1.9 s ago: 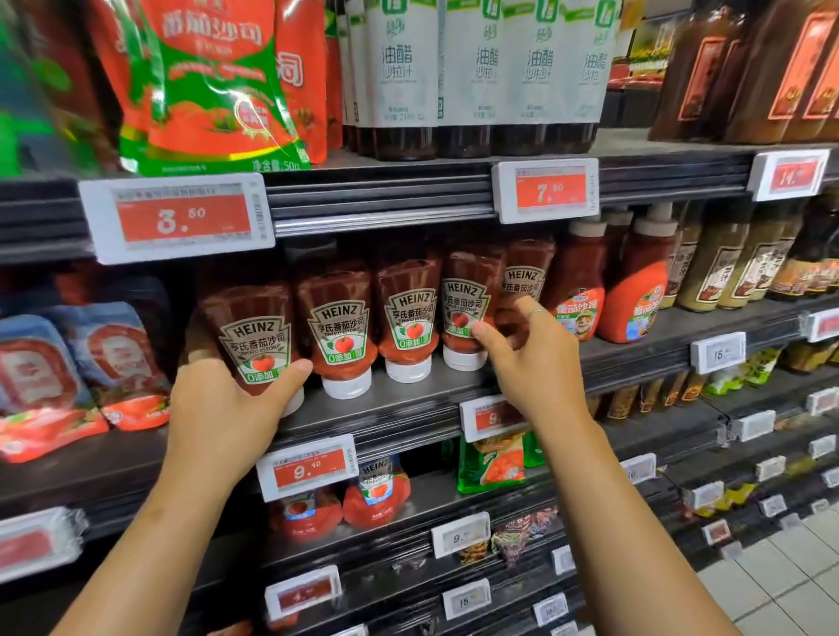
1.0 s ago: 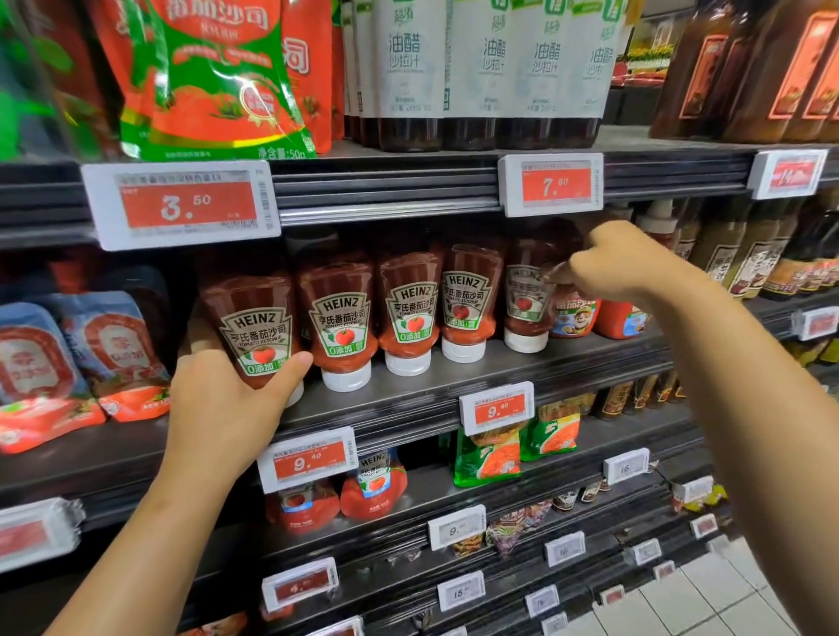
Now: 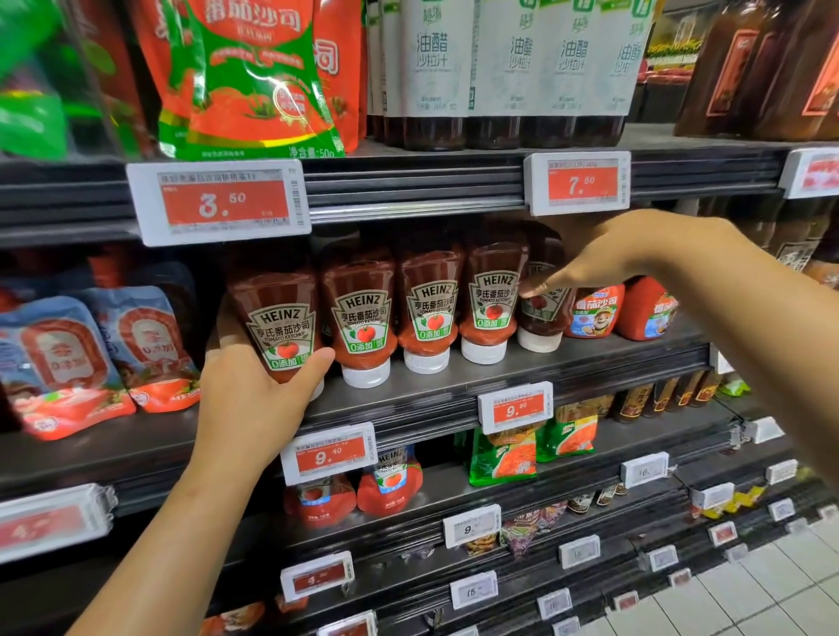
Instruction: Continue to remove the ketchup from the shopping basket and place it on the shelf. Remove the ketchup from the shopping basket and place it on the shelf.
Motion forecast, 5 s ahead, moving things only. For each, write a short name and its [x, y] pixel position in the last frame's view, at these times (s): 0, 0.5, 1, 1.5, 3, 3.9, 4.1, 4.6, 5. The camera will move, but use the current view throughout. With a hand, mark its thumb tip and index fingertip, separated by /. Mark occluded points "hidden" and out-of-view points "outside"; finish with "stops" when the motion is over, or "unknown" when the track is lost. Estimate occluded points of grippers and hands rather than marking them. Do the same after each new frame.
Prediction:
left hand: [331, 349]/[291, 361] [333, 348]/[282, 355] [288, 385]/[230, 330] [93, 580]/[93, 551] outside outside outside outside outside
right hand: [540, 308]/[563, 295] [561, 284]/[552, 216] [549, 329]/[573, 268] [333, 478]/[347, 437] outside outside outside outside outside

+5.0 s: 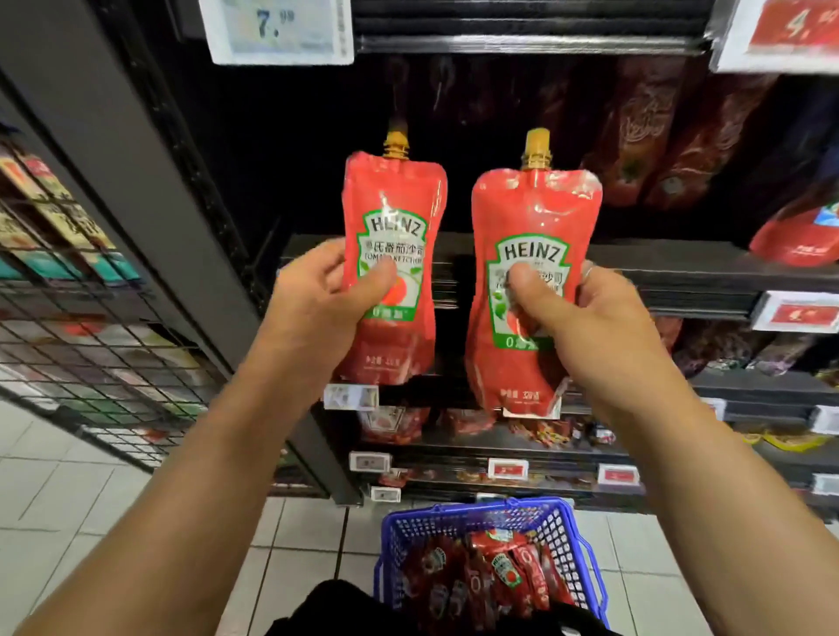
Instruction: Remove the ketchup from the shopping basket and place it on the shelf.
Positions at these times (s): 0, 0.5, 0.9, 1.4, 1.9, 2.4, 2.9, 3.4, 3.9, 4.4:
red Heinz ketchup pouch: [391, 265] [391, 160] [377, 132] [368, 86] [364, 67] [355, 62] [353, 57] hidden hidden hidden
red Heinz ketchup pouch: [528, 286] [502, 163] [487, 129] [446, 84] [423, 67] [407, 62] [398, 58] hidden hidden hidden
left hand: [394, 264]/[395, 254] [388, 174]/[380, 144] [403, 187]/[360, 133] [390, 138]/[374, 105] [387, 125]/[360, 47] [374, 124]/[351, 47] [372, 118]/[354, 57] [371, 153]/[362, 123] [386, 252]/[385, 234] [447, 579]/[441, 582]
right hand: [514, 270]/[502, 281] [483, 174]/[489, 166] [464, 178]/[490, 155] [426, 119]/[445, 105] [425, 113]/[435, 90] [410, 118]/[425, 94] [403, 121]/[425, 94] [502, 159]/[529, 146] [610, 329]/[609, 310] [622, 626]/[623, 627]

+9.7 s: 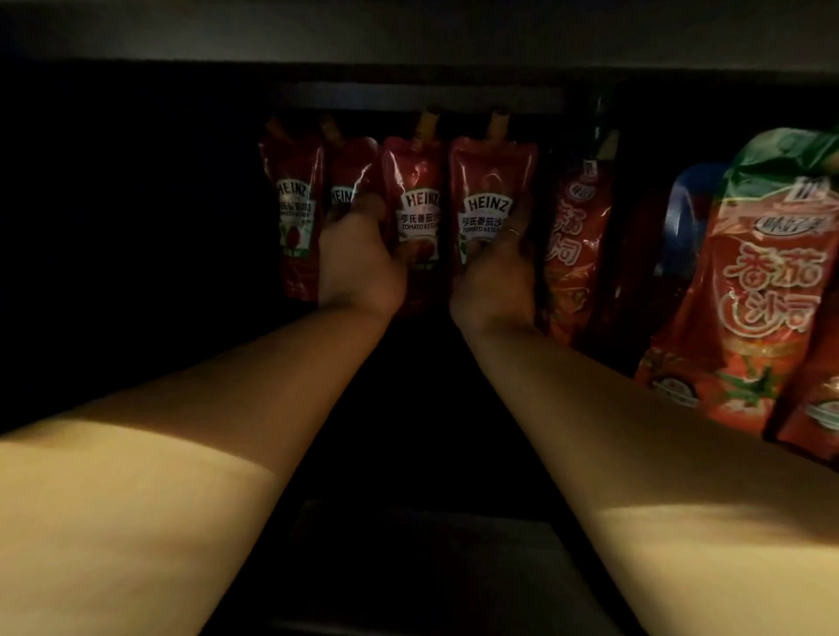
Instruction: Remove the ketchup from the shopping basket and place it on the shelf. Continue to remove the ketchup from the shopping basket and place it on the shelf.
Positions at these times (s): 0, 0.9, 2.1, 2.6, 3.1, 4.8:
red Heinz ketchup pouch: [351, 190] [343, 206] hidden hidden hidden hidden
left hand: [420, 240]/[393, 212] [392, 265]/[287, 228] [336, 305]/[338, 289] [212, 448]/[223, 415] unknown
right hand: [459, 263]/[528, 200] [407, 272]/[481, 214] [505, 336]/[562, 297] [643, 482]/[666, 436] unknown

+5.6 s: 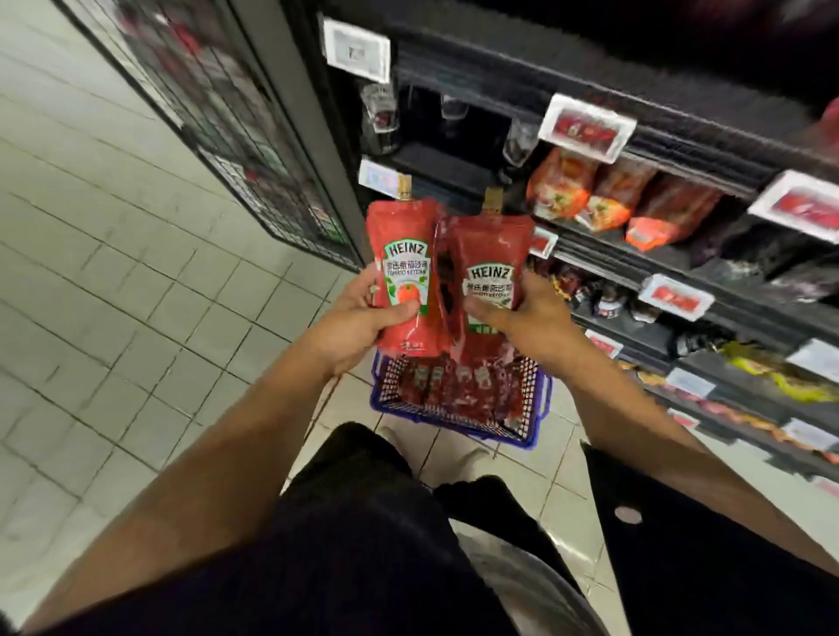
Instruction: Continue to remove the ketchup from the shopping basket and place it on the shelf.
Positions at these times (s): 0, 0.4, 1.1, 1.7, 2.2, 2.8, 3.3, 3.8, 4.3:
red Heinz ketchup pouch: [406, 275] [384, 145] [387, 23] outside outside outside outside outside outside
red Heinz ketchup pouch: [488, 288] [505, 155] [461, 56] outside outside outside outside outside outside
left hand: [422, 312]/[414, 275] [395, 182]/[402, 126] [399, 20]/[410, 8] outside outside outside outside outside outside
right hand: [465, 300]/[472, 280] [484, 144]/[482, 135] [449, 11]/[448, 32] unknown

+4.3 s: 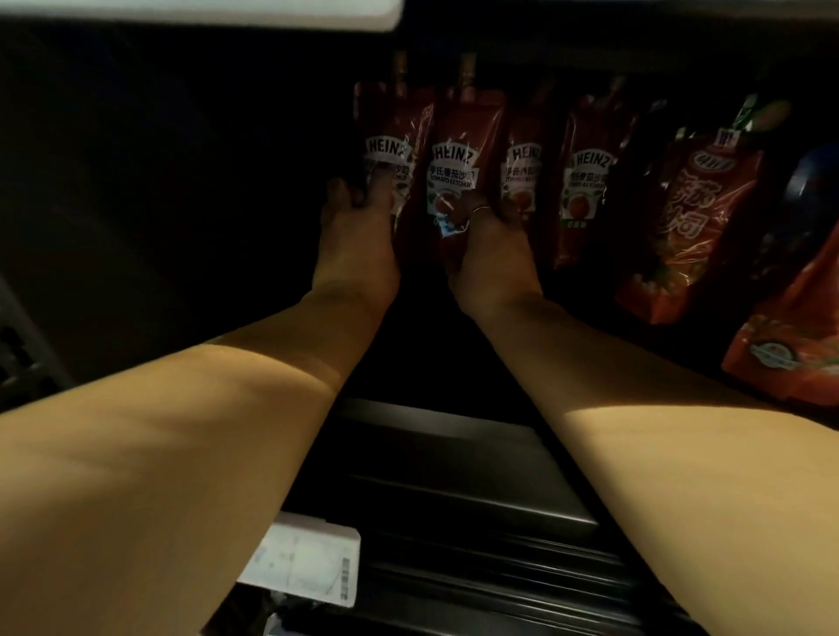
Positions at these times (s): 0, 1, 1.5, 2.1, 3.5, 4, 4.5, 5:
red Heinz ketchup pouch: hidden hidden hidden hidden outside outside outside [518, 455]
left hand: [397, 247]/[385, 162] [389, 299]/[384, 268] outside outside outside unknown
right hand: [453, 242]/[450, 194] [686, 368]/[719, 357] outside outside outside unknown

